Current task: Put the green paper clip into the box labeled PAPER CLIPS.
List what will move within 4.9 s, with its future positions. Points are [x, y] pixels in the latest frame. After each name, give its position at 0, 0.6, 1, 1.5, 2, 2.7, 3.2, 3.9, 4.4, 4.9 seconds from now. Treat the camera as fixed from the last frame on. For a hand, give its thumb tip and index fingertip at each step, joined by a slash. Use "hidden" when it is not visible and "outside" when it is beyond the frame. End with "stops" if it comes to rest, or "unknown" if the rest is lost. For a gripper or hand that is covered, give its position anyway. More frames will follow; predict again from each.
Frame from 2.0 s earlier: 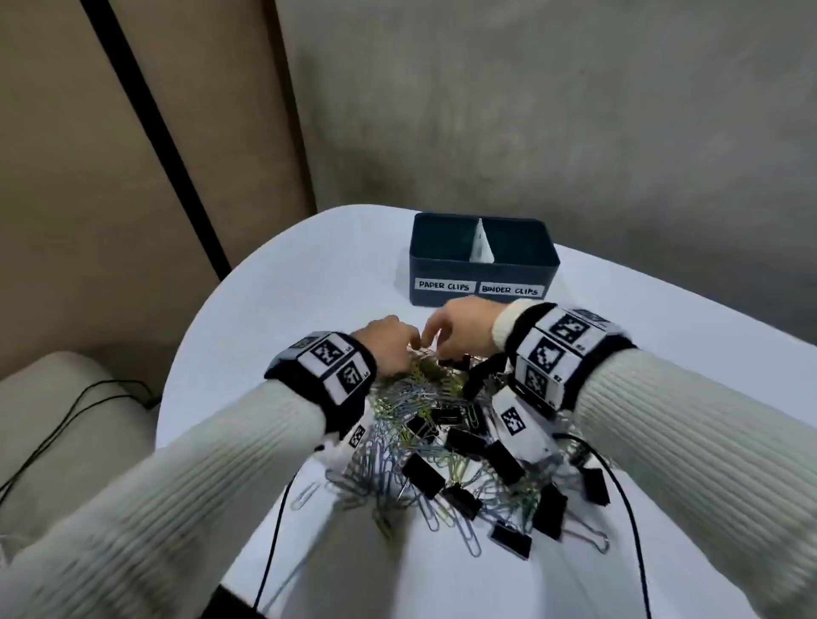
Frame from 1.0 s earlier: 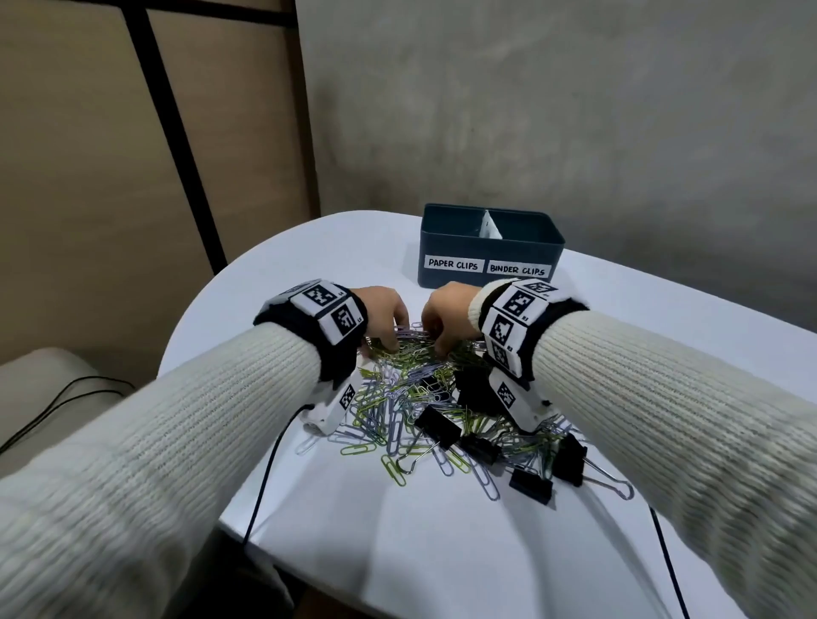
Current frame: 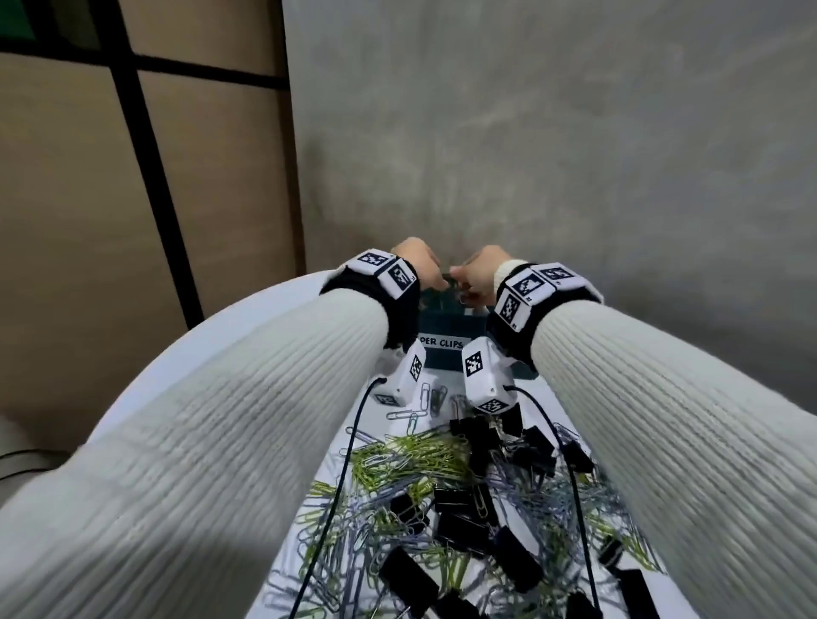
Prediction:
bunch of mostly green paper clips: hidden [410, 453] [395, 463] [407, 420] [452, 253] hidden hidden hidden hidden hidden
bunch of silver and green paper clips: hidden hidden hidden hidden hidden hidden hidden [381, 508] [350, 525] [351, 507]
left hand: [448, 284]/[441, 281] [400, 448]/[401, 416] [369, 504]/[383, 442] [367, 432]/[367, 435] [432, 273]/[428, 273] [400, 375]/[418, 366] [379, 443]/[410, 439] [355, 573]/[387, 464] outside/[339, 494] [337, 553]/[322, 510]
right hand: [451, 273]/[453, 278] [418, 422]/[417, 413] [416, 486]/[385, 435] [444, 429]/[435, 425] [470, 257]/[475, 246] [451, 376]/[440, 376] [457, 421]/[421, 433] [428, 464]/[393, 451] [410, 450]/[370, 438] [362, 525]/[345, 471]

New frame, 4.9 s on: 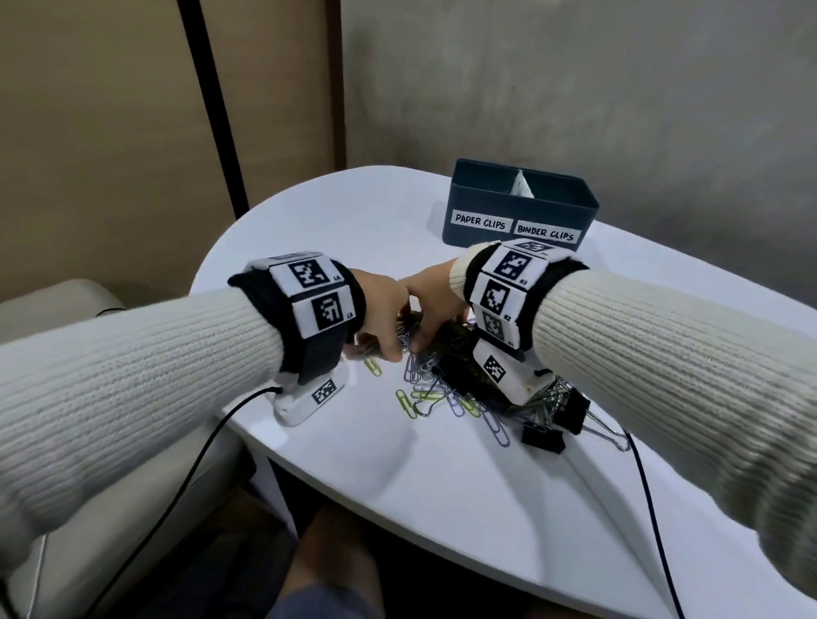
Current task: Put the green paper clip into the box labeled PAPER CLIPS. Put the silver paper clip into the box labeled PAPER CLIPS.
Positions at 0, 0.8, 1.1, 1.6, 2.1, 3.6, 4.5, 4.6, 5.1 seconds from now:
bunch of silver and green paper clips: [407, 329] [485, 192] [501, 143] hidden hidden hidden hidden hidden hidden
small black binder clip: hidden hidden hidden hidden hidden [514, 292] [516, 275] [506, 271] [506, 271]
left hand: [397, 355]/[383, 333] [452, 211]/[456, 211] [485, 144]/[493, 147] [488, 206]/[499, 208] [458, 294]/[470, 300] [470, 303]/[499, 301] [489, 313]/[505, 311] [481, 316]/[492, 328] [482, 317]/[503, 320]
right hand: [417, 338]/[401, 308] [501, 203]/[502, 198] [508, 148]/[516, 141] [514, 194]/[510, 200] [546, 256]/[528, 261] [510, 293]/[507, 290] [523, 301]/[522, 291] [526, 289]/[521, 280] [513, 327]/[517, 315]

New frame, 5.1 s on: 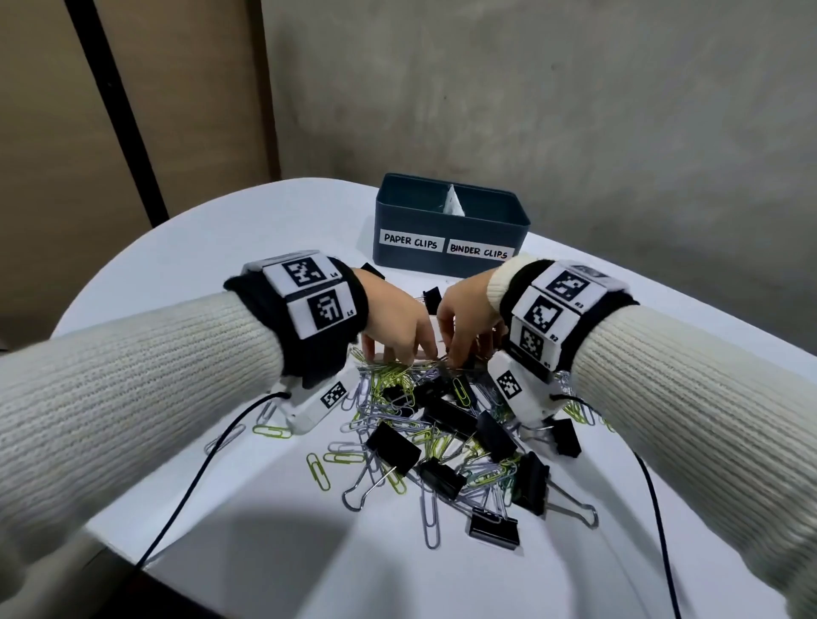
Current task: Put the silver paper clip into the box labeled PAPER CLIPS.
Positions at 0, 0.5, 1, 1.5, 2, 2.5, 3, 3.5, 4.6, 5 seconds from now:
left hand: [411, 353]/[437, 352] [398, 358]/[423, 363] [398, 363]/[437, 366] [402, 365]/[434, 363] [381, 323]/[403, 333] [368, 312]/[394, 302] [355, 322]/[377, 316] [380, 331]/[398, 336] [404, 366]/[409, 357] [413, 367]/[412, 360]
right hand: [447, 359]/[452, 344] [454, 332]/[441, 317] [450, 331]/[446, 329] [444, 339]/[436, 336] [450, 284]/[444, 282] [439, 305]/[427, 291] [435, 277]/[424, 265] [490, 298]/[481, 293] [478, 291]/[449, 300] [467, 328]/[443, 301]

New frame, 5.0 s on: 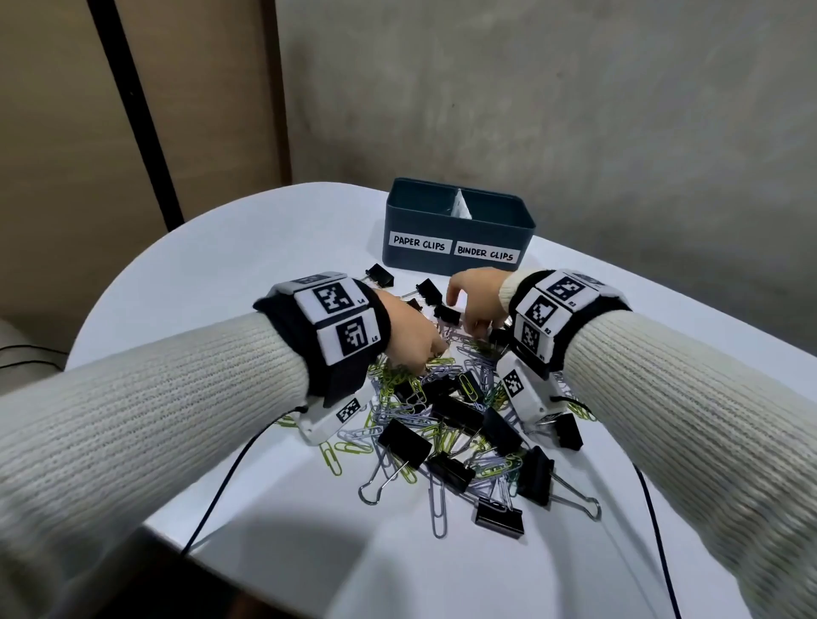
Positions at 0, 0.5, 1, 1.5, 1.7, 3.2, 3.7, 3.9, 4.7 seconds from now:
small black binder clip: [447, 315] [447, 324] [433, 330] [433, 339] [432, 337] [494, 327] [494, 327] [494, 327] hidden
left hand: [420, 362]/[419, 356] [415, 331]/[410, 333] [412, 302]/[424, 309] [406, 298]/[418, 289] [397, 295]/[411, 291] [427, 333]/[449, 337] [444, 325]/[463, 330] [440, 315]/[472, 301] [447, 338]/[477, 327]
right hand: [473, 327]/[449, 300] [464, 328]/[441, 288] [446, 305]/[431, 292] [438, 323]/[417, 299] [435, 321]/[426, 316] [501, 319]/[483, 319] [526, 297]/[497, 298] [525, 290]/[497, 292] [498, 313]/[494, 288]

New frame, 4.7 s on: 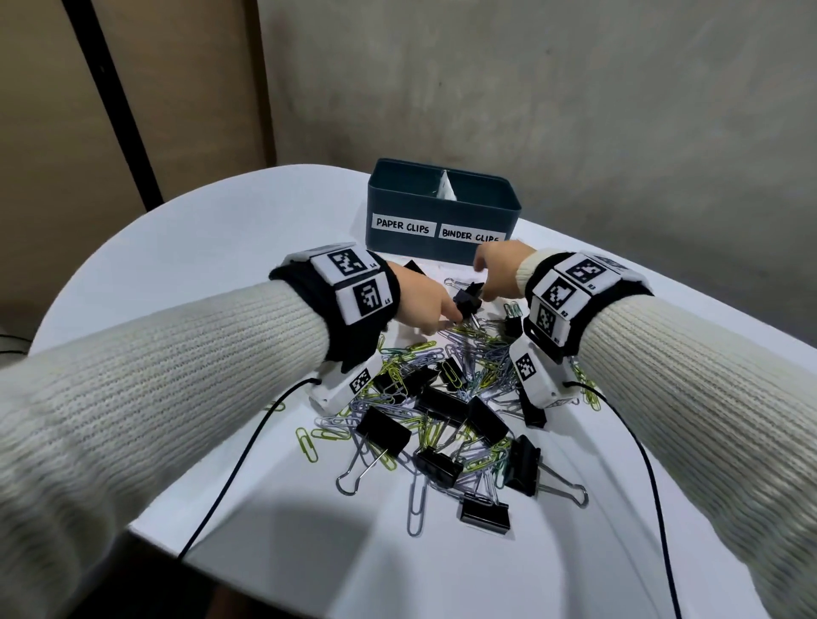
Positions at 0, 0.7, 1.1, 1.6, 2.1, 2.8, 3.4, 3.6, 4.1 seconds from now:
small dark binder clip: [466, 304] [447, 301] [454, 262] [443, 253] [440, 252] [443, 300] [425, 287] stops
left hand: [429, 323]/[461, 311] [408, 339]/[462, 328] [411, 349]/[455, 331] [429, 335]/[463, 294] [418, 330]/[451, 309] [413, 329]/[416, 319] [310, 355]/[335, 314] [227, 422]/[266, 338] [272, 360]/[321, 317]
right hand: [482, 297]/[479, 272] [455, 306]/[453, 295] [471, 259]/[445, 259] [458, 260]/[453, 251] [450, 262]/[450, 254] [477, 308]/[453, 313] [453, 313]/[428, 321] [478, 328]/[458, 326] [470, 328]/[460, 323]

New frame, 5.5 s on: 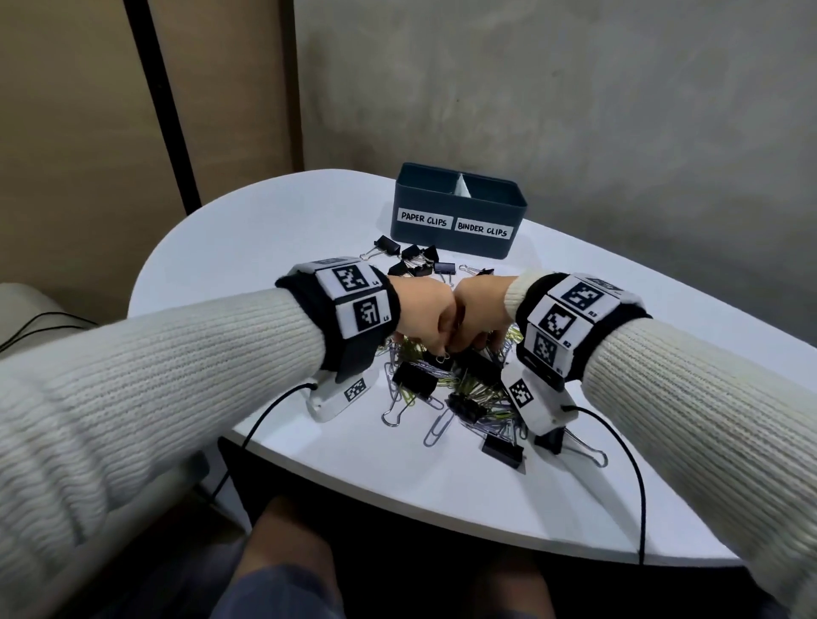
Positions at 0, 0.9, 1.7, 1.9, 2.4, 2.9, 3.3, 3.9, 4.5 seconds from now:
tangled bunch of silver and green paper clips: hidden [413, 324] [413, 320] [416, 317] [426, 248] [449, 99] [438, 129] [423, 196] [425, 176]
left hand: [445, 354]/[440, 350] [401, 319]/[400, 306] [394, 327]/[383, 315] [390, 326]/[385, 317] [399, 260]/[403, 257] [424, 109]/[425, 101] [430, 152]/[426, 151] [431, 201]/[409, 197] [424, 149]/[424, 158]
right hand: [453, 349]/[448, 342] [459, 344]/[449, 346] [423, 321]/[415, 299] [424, 313]/[417, 298] [441, 253]/[444, 246] [458, 89]/[468, 79] [437, 129]/[447, 124] [428, 198]/[423, 186] [450, 160]/[446, 159]

